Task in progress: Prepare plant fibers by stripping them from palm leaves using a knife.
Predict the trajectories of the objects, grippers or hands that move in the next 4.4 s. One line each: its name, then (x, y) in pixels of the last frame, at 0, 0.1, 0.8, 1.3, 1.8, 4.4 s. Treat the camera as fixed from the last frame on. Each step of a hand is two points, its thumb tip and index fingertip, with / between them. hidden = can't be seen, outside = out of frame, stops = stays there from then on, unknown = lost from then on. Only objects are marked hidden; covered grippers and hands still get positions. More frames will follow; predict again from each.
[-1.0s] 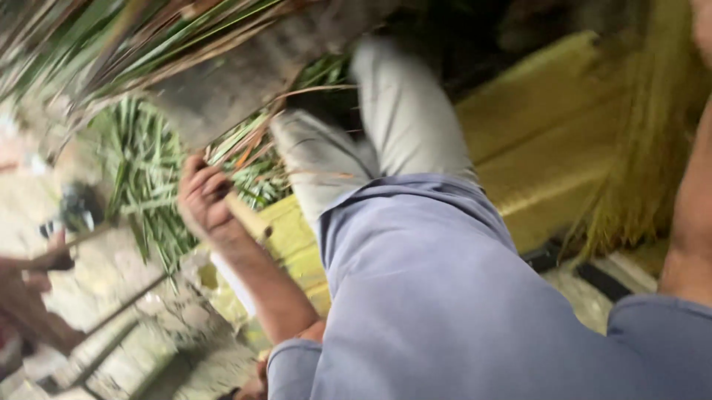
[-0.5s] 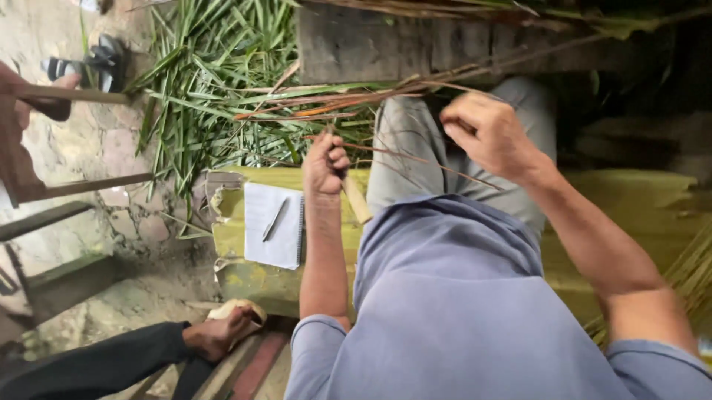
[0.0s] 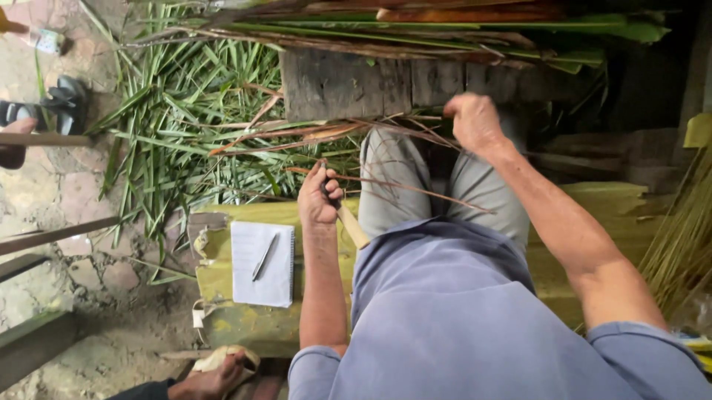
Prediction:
long brown palm leaflet: (467, 14) (467, 14) (467, 14) (462, 21) outside outside
left hand: (322, 167)/(321, 160) (322, 167)/(321, 161) (321, 168)/(319, 161) (321, 167)/(319, 161) (322, 167)/(321, 161) (335, 146)/(316, 120)
right hand: (458, 113)/(445, 116) (461, 82)/(451, 82) (501, 17)/(499, 21) (501, 21)/(501, 15) outside/(543, 3) outside/(421, 2)

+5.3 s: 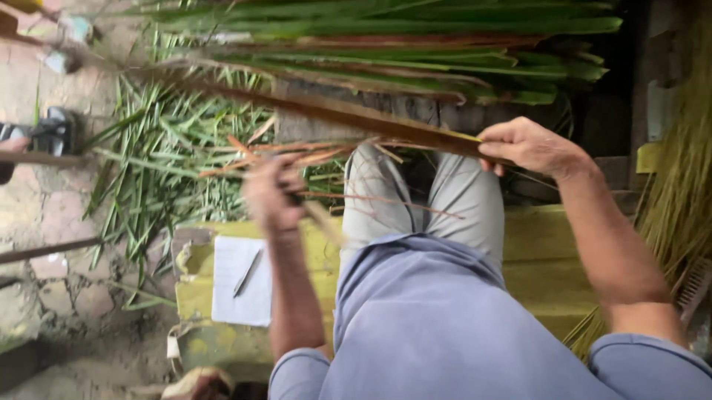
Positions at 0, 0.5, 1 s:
knife with pale wooden handle: (307, 206) (407, 215) (407, 215)
long brown palm leaflet: (354, 117) (340, 101) (339, 102)
left hand: (283, 152)/(277, 158) (410, 162)/(411, 152) (413, 162)/(415, 154)
right hand: (481, 148)/(481, 161) (437, 157)/(431, 163) (436, 159)/(428, 166)

